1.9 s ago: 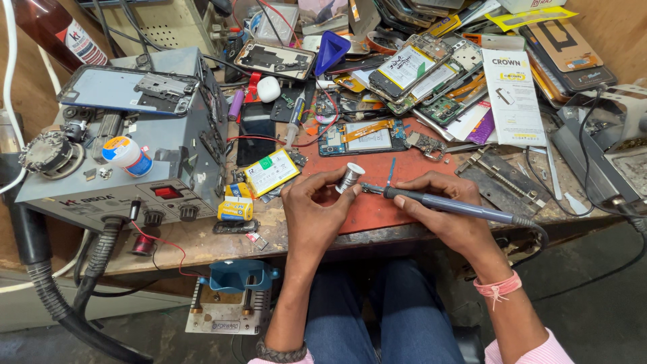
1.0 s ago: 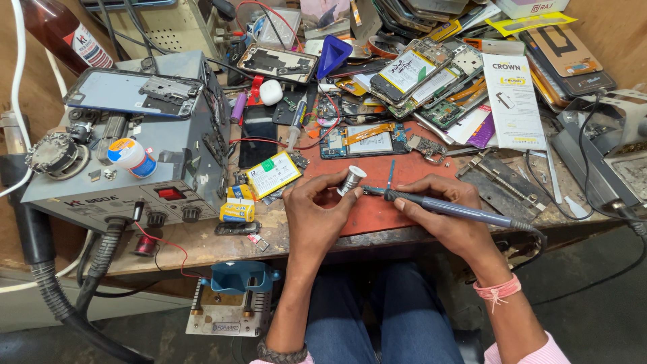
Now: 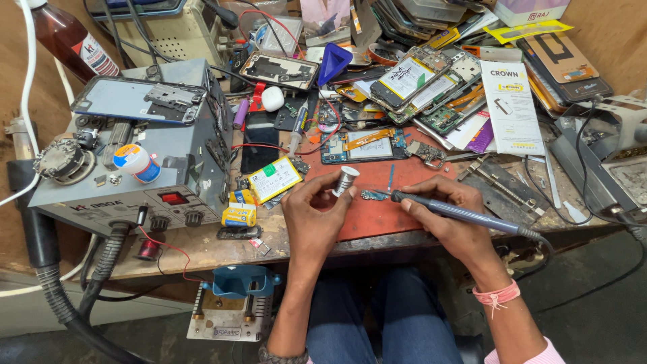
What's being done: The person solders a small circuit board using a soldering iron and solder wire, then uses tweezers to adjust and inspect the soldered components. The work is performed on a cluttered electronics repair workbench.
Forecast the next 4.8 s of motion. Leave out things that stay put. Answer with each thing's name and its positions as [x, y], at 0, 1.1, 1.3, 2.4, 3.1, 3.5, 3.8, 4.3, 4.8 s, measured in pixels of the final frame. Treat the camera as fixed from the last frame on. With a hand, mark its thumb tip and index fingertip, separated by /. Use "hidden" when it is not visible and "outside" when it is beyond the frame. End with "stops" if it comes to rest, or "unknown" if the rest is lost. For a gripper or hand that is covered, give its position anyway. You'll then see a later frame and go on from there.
solder wire spool: [345, 181] [285, 183] [289, 191] [289, 212] [281, 209] stops
blue-gray soldering iron: [456, 212] [456, 206] [456, 205] [460, 203] [482, 192] [476, 201] [466, 205] [468, 204] [469, 209]
left hand: [352, 191]/[339, 175] [305, 184]/[282, 170] [307, 194]/[289, 187] [309, 201]/[281, 172] [348, 191]/[348, 177] [350, 196]/[351, 186] [360, 201]/[360, 188] [365, 204]/[360, 191] [366, 204]/[360, 194]
right hand: [406, 202]/[406, 191] [411, 191]/[409, 179] [412, 191]/[411, 179] [417, 191]/[414, 177] [440, 170]/[430, 182] [425, 187]/[420, 181] [417, 193]/[414, 179] [414, 198]/[414, 190] [411, 203]/[412, 199]

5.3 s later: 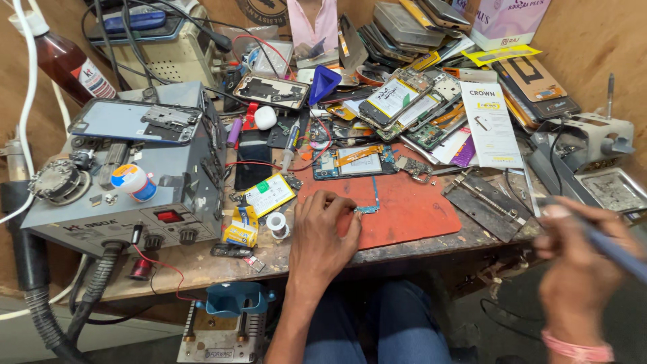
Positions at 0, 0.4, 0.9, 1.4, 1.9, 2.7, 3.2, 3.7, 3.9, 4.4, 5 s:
blue-gray soldering iron: [605, 245] [629, 182] [621, 179] outside outside [630, 160] [622, 148] stops
right hand: [558, 215]/[562, 209] [631, 194]/[628, 192] [616, 179]/[616, 178] [623, 176]/[618, 181] [611, 181]/[619, 176] unknown

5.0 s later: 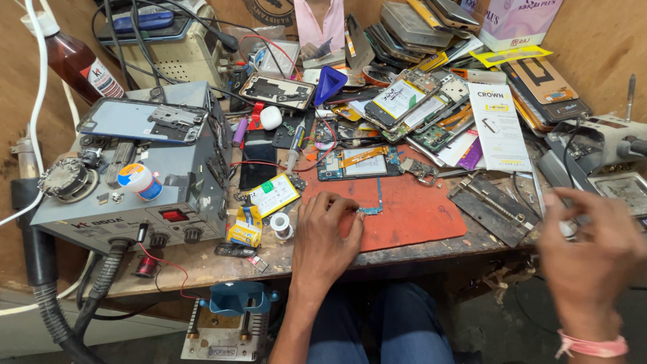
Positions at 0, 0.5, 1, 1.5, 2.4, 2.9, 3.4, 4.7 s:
metal tweezers: [451, 174] [447, 176] [438, 165] [447, 163] [463, 190] [464, 163] stops
metal tweezers: [538, 189] hidden hidden hidden hidden hidden [536, 180] [463, 192]
right hand: [551, 209]/[560, 204] [457, 180]/[455, 172] [449, 173]/[450, 165] [462, 150]/[459, 144] [435, 193]/[429, 188] [463, 168]/[480, 165] [543, 186]/[547, 184] [488, 192]/[485, 191]

